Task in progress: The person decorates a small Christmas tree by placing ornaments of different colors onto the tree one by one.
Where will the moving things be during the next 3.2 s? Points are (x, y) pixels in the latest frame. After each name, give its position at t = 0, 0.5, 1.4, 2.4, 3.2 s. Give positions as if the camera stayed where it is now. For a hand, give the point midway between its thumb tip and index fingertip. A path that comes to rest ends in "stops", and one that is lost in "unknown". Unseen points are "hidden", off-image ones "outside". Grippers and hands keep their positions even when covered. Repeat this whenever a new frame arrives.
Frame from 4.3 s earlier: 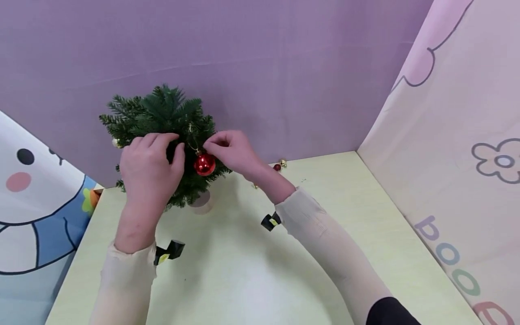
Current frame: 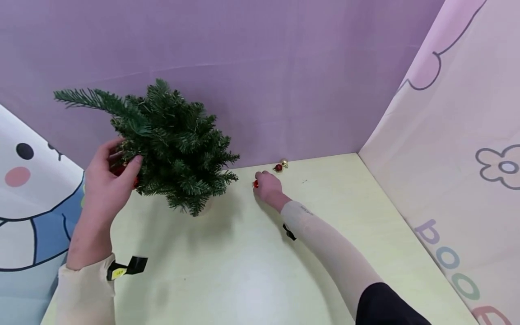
shiny red ball ornament: (257, 183) (256, 186) (258, 203) (242, 187) (233, 167)
left hand: (128, 147) (128, 147) (129, 153) (131, 150) (168, 154)
right hand: (255, 185) (253, 186) (255, 205) (238, 191) (229, 170)

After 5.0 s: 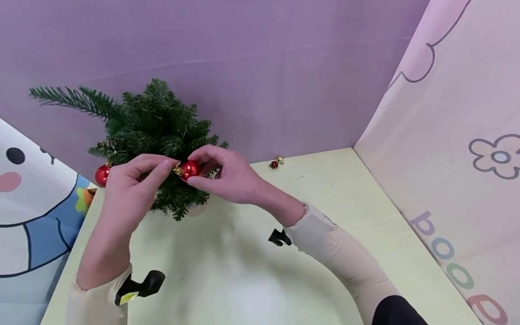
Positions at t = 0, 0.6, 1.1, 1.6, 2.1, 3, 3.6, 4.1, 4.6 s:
shiny red ball ornament: (190, 171) (194, 171) (192, 173) (191, 182) (193, 177) (193, 178) (201, 176) (200, 175) (187, 169)
left hand: (170, 164) (171, 172) (169, 165) (173, 166) (170, 170) (178, 168) (183, 169) (184, 166) (175, 154)
right hand: (187, 172) (190, 172) (188, 175) (178, 170) (181, 163) (179, 160) (183, 162) (184, 163) (187, 156)

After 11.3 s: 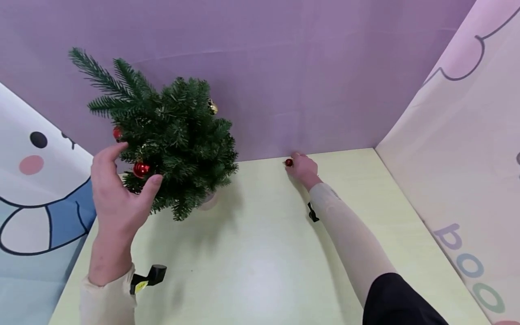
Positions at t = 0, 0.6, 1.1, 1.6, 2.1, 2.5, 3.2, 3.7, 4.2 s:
small dark red ball ornament: (288, 162) (286, 164) (281, 176) (275, 194) (256, 191) (238, 184) (203, 169) (195, 168) (200, 166)
left hand: (140, 159) (144, 160) (143, 160) (137, 163) (131, 180) (166, 192) (184, 177) (187, 173) (165, 156)
right hand: (287, 163) (282, 164) (277, 176) (270, 194) (252, 191) (234, 185) (199, 171) (190, 171) (197, 168)

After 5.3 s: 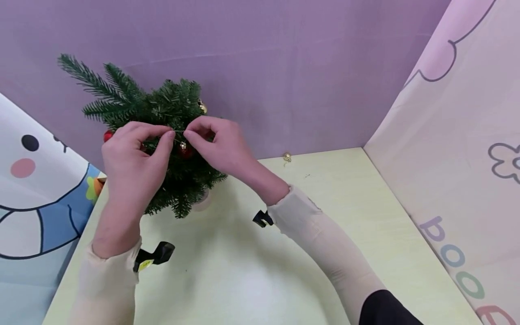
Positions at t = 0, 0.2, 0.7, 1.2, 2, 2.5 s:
left hand: (169, 131) (167, 124) (168, 125) (171, 134) (168, 145) (171, 157)
right hand: (184, 135) (183, 128) (182, 131) (187, 142) (185, 154) (232, 151)

